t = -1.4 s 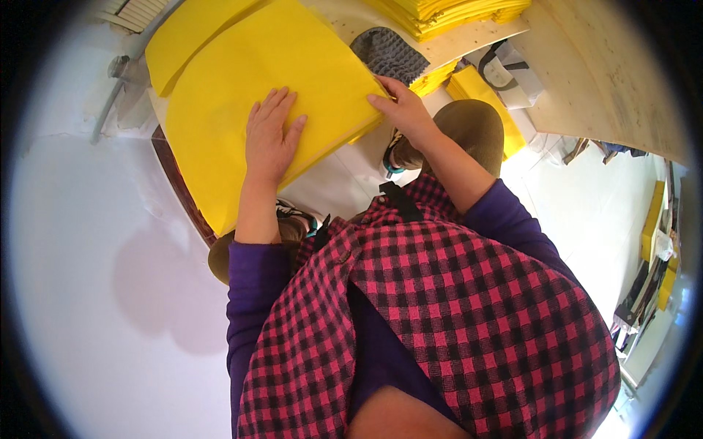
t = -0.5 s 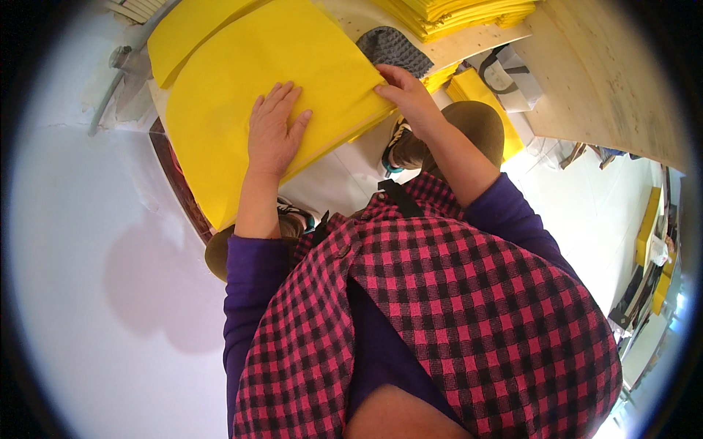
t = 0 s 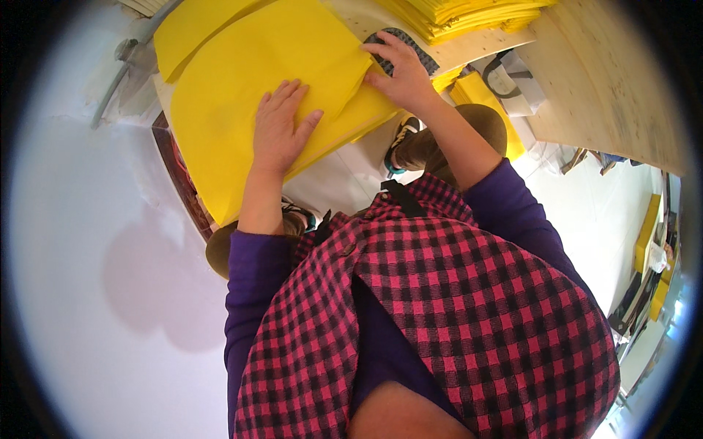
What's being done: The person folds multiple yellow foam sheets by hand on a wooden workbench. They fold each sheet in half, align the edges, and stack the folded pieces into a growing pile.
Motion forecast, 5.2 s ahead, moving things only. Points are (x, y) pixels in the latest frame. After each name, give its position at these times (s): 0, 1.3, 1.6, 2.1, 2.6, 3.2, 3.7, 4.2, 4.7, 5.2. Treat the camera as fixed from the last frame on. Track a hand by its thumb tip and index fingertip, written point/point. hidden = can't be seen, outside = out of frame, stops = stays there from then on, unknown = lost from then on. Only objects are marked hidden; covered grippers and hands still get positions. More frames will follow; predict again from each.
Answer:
right hand: (366, 73)/(366, 50) (389, 95)/(386, 82) (383, 84)/(380, 79) (385, 82)/(382, 80) (381, 73)/(379, 71) (381, 76)/(373, 70) (372, 75)/(369, 64) (349, 49)/(343, 47) (366, 24)/(358, 24) (397, 64)/(401, 63)

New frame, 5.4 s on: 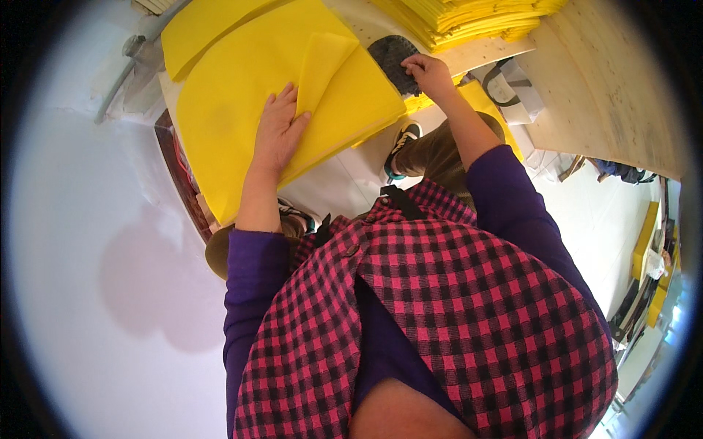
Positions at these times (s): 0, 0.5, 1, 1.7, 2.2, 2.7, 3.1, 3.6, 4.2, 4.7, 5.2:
right hand: (403, 66)/(401, 63) (389, 101)/(383, 86) (384, 91)/(384, 87) (359, 66)/(359, 63) (334, 45)/(331, 47) (394, 41)/(393, 39) (396, 76)/(401, 76) (398, 78)/(395, 70) (382, 88)/(383, 84) (371, 76)/(371, 73) (348, 37)/(337, 46)

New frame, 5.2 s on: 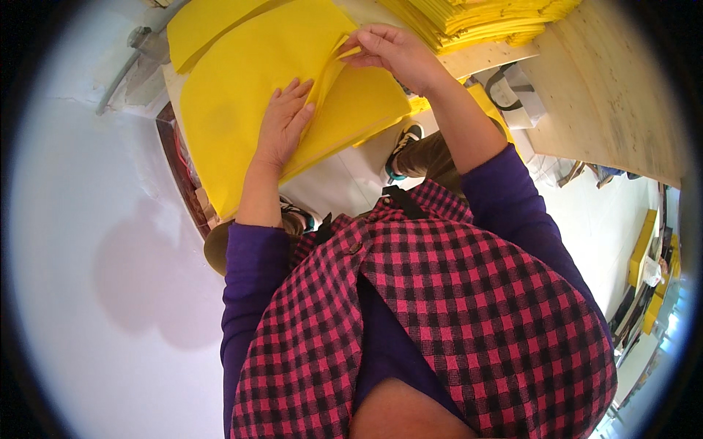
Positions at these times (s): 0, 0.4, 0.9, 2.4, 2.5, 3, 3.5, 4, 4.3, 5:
right hand: (357, 33)/(345, 43) (354, 27)/(340, 29) (394, 93)/(391, 82) (396, 95)/(396, 91) (396, 95)/(395, 91) (392, 85)/(392, 80) (359, 56)/(359, 57) (341, 44)/(335, 37) (403, 54)/(399, 46) (407, 66)/(406, 64)

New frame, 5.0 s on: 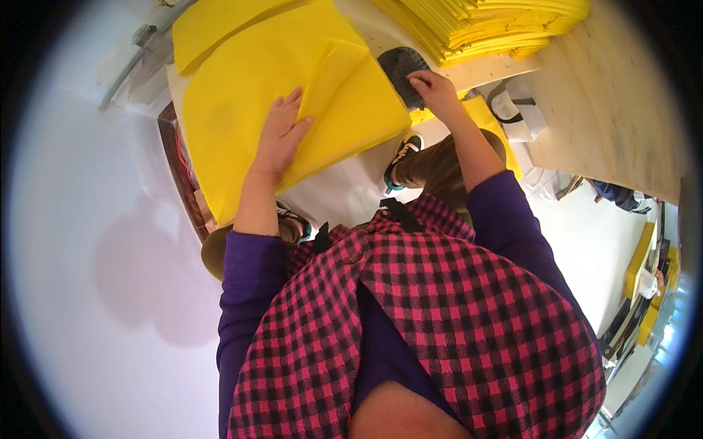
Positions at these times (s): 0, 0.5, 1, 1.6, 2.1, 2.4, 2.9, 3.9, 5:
left hand: (312, 119)/(316, 97) (319, 128)/(323, 103) (324, 132)/(330, 110) (319, 125)/(317, 117) (315, 125)/(318, 107) stops
right hand: (409, 78)/(408, 76) (388, 43)/(372, 63) (363, 56)/(360, 36) (411, 73)/(417, 70) (417, 88)/(414, 85) (400, 111)/(395, 102) (394, 99)/(395, 97) (363, 47)/(348, 53) (391, 97)/(391, 92)

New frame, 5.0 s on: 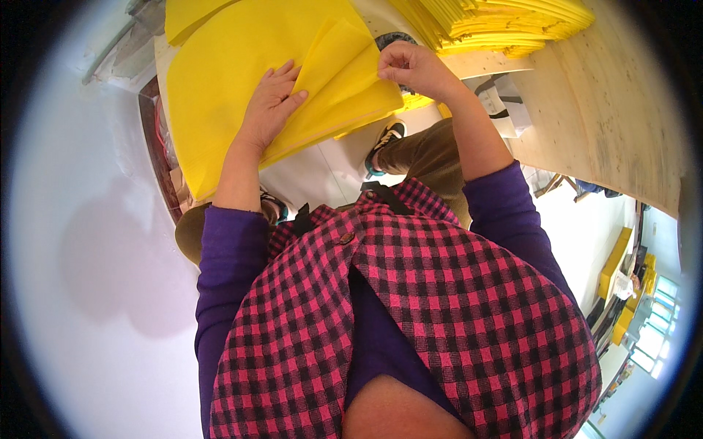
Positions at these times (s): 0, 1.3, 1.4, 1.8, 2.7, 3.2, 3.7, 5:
left hand: (305, 92)/(307, 77) (304, 88)/(308, 77) (306, 90)/(309, 77) (309, 95)/(314, 73) (310, 97)/(313, 76) (321, 113)/(316, 78) (320, 116)/(321, 80) (328, 118)/(322, 81)
right hand: (382, 74)/(383, 69) (358, 16)/(346, 23) (358, 14)/(345, 21) (362, 23)/(356, 25) (382, 79)/(385, 73) (360, 52)/(361, 50) (379, 62)/(376, 36) (376, 80)/(369, 69)

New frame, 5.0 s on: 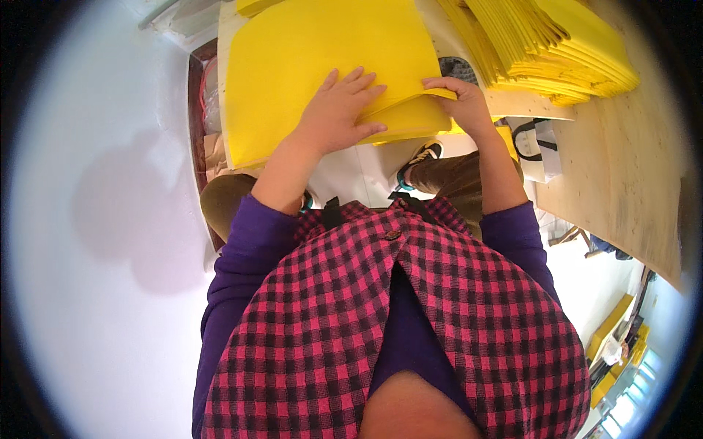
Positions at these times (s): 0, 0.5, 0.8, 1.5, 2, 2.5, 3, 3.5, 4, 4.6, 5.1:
bunch of yellow foam sheets: (330, 68) (328, 63) (330, 63) (329, 63) (328, 64) (328, 68) (329, 69) (330, 72) (325, 55) (322, 46) (324, 49)
left hand: (379, 122)/(381, 85) (371, 111)/(377, 85) (305, 124)/(319, 98) (225, 146)/(238, 121) (225, 145)/(238, 122) (239, 134)/(240, 116) (234, 138)/(241, 120) (236, 141)/(242, 121) (220, 107)/(222, 100) (224, 92)/(230, 91) (227, 110)/(222, 98)
right hand: (430, 97)/(425, 85) (430, 89)/(426, 82) (432, 90)/(426, 82) (437, 95)/(431, 89) (439, 100)/(431, 90) (446, 108)/(431, 91) (445, 110)/(432, 92) (441, 101)/(432, 88) (432, 63)/(433, 56) (420, 42)/(423, 48) (431, 53)/(429, 54)

